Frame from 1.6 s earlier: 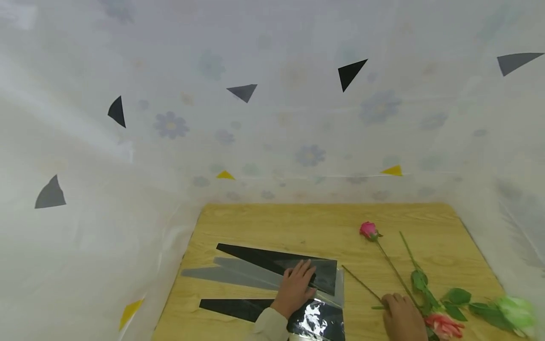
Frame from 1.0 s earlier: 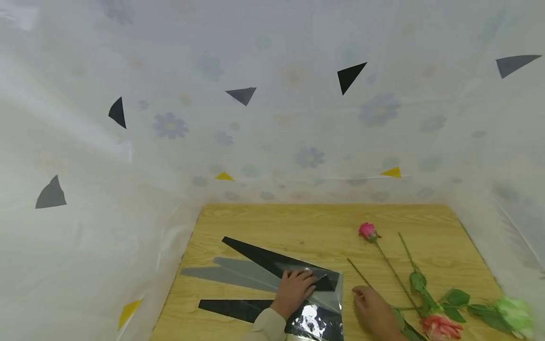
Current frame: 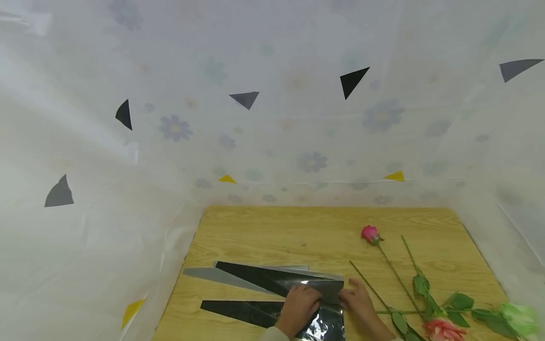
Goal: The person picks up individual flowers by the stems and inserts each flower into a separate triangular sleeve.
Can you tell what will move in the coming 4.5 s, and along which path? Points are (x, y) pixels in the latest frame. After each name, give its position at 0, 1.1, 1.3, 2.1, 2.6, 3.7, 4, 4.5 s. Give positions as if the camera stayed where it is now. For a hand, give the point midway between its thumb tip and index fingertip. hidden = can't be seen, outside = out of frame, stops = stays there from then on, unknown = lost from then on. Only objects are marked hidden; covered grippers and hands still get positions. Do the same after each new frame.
black triangular flower sleeve: (284, 281) (279, 290) (279, 289) (283, 289) (283, 287) (273, 282) stops
left hand: (323, 300) (327, 296) (326, 293) (322, 287) (320, 286) (307, 280) stops
right hand: (348, 288) (338, 288) (338, 285) (341, 282) (335, 278) (364, 285) (390, 299) (411, 319)

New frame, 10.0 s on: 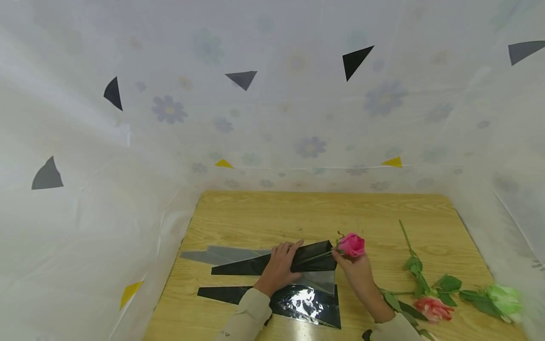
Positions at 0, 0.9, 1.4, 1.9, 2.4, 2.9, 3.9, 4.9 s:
right hand: (338, 248) (339, 247) (353, 242) (348, 244) (345, 247) (347, 247) (350, 248) unknown

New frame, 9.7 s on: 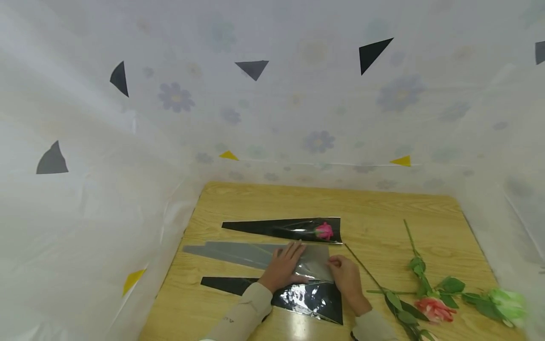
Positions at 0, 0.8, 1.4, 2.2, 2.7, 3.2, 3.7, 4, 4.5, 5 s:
left hand: (310, 264) (316, 257) (320, 259) (321, 264) (318, 262) (317, 260) (313, 258) stops
right hand: (330, 263) (337, 258) (332, 256) (332, 256) (333, 254) (346, 250) (375, 259) (395, 277) (401, 303) (394, 305)

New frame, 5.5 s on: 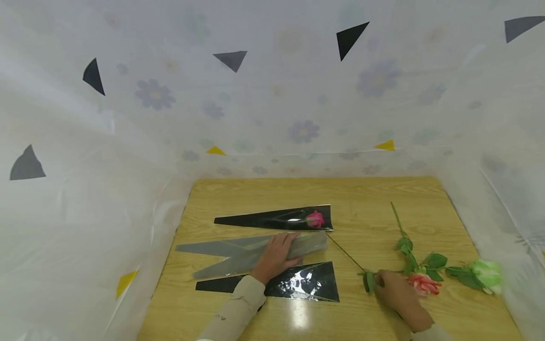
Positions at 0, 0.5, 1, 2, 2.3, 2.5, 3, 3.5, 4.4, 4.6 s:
gray triangular flower sleeve: (262, 257) (257, 254) (255, 255) (263, 256) (265, 255) (266, 254) (270, 253) (271, 252) stops
pale peach rose with leaves: (367, 272) (375, 257) (377, 256) (351, 252) (344, 252) (338, 252) (333, 251) (329, 251) (323, 242) (321, 244)
left hand: (303, 247) (296, 245) (294, 246) (303, 253) (306, 254) (308, 254) (312, 255) (312, 254) (308, 244) (310, 245)
right hand: (380, 288) (386, 270) (388, 264) (361, 255) (355, 255) (349, 256) (343, 255) (340, 255) (382, 226) (385, 230)

